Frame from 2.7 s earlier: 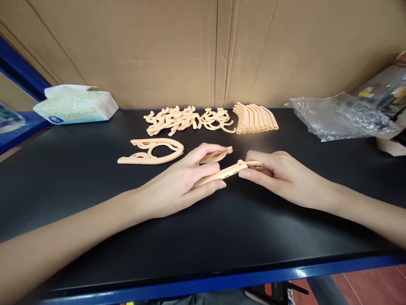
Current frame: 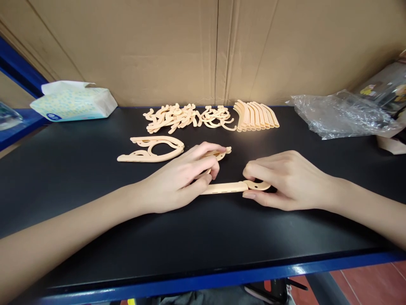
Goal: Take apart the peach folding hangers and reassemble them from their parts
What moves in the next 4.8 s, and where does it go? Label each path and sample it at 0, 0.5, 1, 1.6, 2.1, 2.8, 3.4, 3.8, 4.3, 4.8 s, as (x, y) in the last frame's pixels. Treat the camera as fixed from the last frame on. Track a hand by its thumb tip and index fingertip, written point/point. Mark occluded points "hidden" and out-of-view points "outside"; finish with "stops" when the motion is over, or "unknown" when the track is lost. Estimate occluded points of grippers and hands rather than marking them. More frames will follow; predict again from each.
peach folding hanger: (213, 176) (208, 184) (209, 186) (210, 183) (214, 175) (222, 178) (228, 178) (230, 179) (224, 171) (224, 168)
peach notched hanger end piece: (260, 185) (247, 190) (240, 191) (235, 198) (236, 184) (236, 167) (212, 179) (214, 182) (212, 177) (210, 176)
left hand: (214, 177)/(214, 185) (208, 177)/(213, 174) (216, 175)/(218, 166) (214, 164)/(214, 161) (206, 157)/(219, 159) (206, 166)/(226, 156) (222, 199)/(229, 155) (224, 204)/(226, 149) (219, 191)/(227, 149) (220, 191)/(224, 146)
right hand: (246, 191)/(257, 187) (255, 203)/(249, 206) (249, 213)/(249, 206) (253, 220)/(246, 223) (265, 193)/(229, 200) (246, 171)/(241, 168) (245, 213)/(221, 175) (244, 204)/(226, 158) (245, 178)/(236, 146) (245, 163)/(254, 175)

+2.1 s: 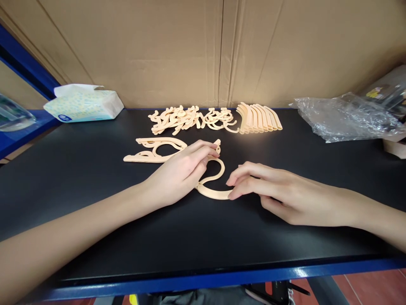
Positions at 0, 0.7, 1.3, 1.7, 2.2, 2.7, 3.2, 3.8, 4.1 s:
peach folding hanger: (217, 176) (226, 179) (231, 180) (233, 180) (227, 172) (227, 170) (217, 161) (159, 143) (160, 146)
peach notched hanger end piece: (239, 186) (240, 169) (216, 181) (218, 183) (216, 178) (213, 177) (202, 167) (144, 147) (145, 150)
left hand: (210, 159)/(222, 161) (210, 167)/(229, 157) (225, 200)/(232, 157) (227, 205)/(229, 151) (222, 192)/(231, 151) (223, 192)/(227, 149) (215, 179)/(219, 137) (156, 156)/(160, 121) (157, 155)/(166, 124)
right hand: (268, 195)/(232, 202) (249, 173)/(244, 170) (247, 215)/(225, 177) (246, 205)/(229, 160) (248, 180)/(240, 148) (248, 165)/(257, 177) (250, 160)/(246, 172) (249, 165)/(244, 170) (249, 166)/(243, 171)

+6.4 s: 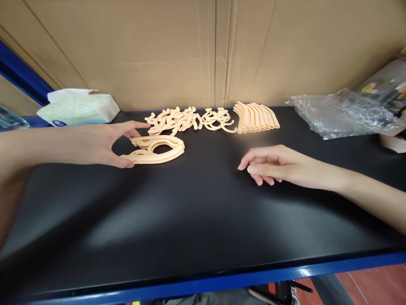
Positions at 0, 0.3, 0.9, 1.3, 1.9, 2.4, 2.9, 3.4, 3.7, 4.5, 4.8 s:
peach folding hanger: (156, 148) (156, 148) (156, 148) (157, 149) (156, 149) (148, 146) stops
left hand: (135, 157)/(146, 125) (138, 158)/(145, 129) (139, 157)/(145, 126) (138, 159)/(143, 128) (141, 159)/(144, 128) (165, 146)/(159, 110) (220, 193)/(223, 158) (214, 192)/(221, 160) (214, 191)/(220, 160) unknown
right hand: (247, 170)/(242, 174) (247, 171)/(242, 175) (248, 171)/(243, 175) (248, 171)/(243, 175) (247, 171)/(243, 175) (247, 170)/(242, 174) (244, 168)/(236, 166) (251, 149)/(239, 137) (272, 113)/(272, 105) (272, 115)/(275, 108) (274, 116)/(278, 110)

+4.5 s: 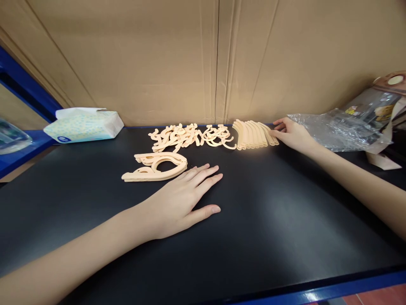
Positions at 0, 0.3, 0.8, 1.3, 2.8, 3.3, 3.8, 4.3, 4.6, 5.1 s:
pair of curved peach hanger arms: (270, 132) (273, 132) (281, 117) (231, 181) (229, 190) stops
peach hanger hook: (228, 147) (228, 147) (228, 147) (228, 147) (228, 147) (228, 147) (228, 147) (228, 146) (231, 135) (232, 114)
right hand: (270, 133)/(271, 126) (271, 134)/(274, 128) (284, 125)/(289, 112) (243, 185)/(232, 168) (237, 201)/(232, 187) (235, 201)/(235, 187) (238, 159)/(237, 157) (229, 147)/(233, 150) (231, 135)/(234, 140) (240, 115)/(245, 124)

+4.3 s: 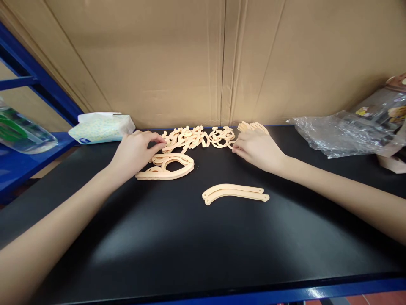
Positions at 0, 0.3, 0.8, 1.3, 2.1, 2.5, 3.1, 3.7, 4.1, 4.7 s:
peach hanger hook: (233, 147) (237, 137) (238, 117) (235, 153) (243, 170) stops
peach notched hanger end piece: hidden hidden hidden hidden hidden hidden hidden (168, 148) (170, 145) (172, 137)
peach notched hanger end piece: hidden hidden hidden hidden hidden hidden hidden (170, 148) (172, 146) (174, 140)
left hand: (165, 144)/(164, 146) (165, 144)/(165, 147) (166, 143)/(165, 146) (168, 144)/(166, 147) (167, 145)/(163, 149) (169, 146)/(162, 151) (165, 149)/(159, 151) (165, 150)/(159, 153) (172, 149)/(166, 151) (176, 150)/(169, 147)
right hand: (235, 148)/(238, 151) (237, 137)/(239, 142) (245, 118)/(250, 127) (242, 162)/(246, 165) (251, 180)/(260, 181) (252, 180)/(260, 178) (253, 182)/(261, 180) stops

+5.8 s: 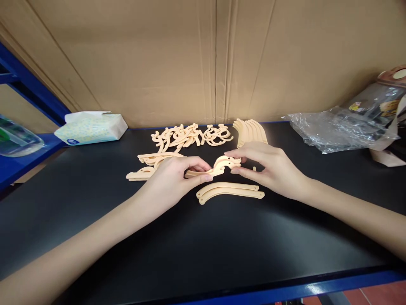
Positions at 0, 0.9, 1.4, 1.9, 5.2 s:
peach notched hanger end piece: (218, 164) (219, 174) (219, 174) (215, 174) (215, 171)
left hand: (214, 176)/(211, 176) (205, 166)/(208, 164) (206, 171)/(212, 168) (210, 174)/(208, 173) (208, 173)/(208, 172)
right hand: (234, 171)/(227, 158) (237, 168)/(227, 147) (234, 168)/(235, 168) (230, 171)/(235, 169) (251, 283)/(235, 261)

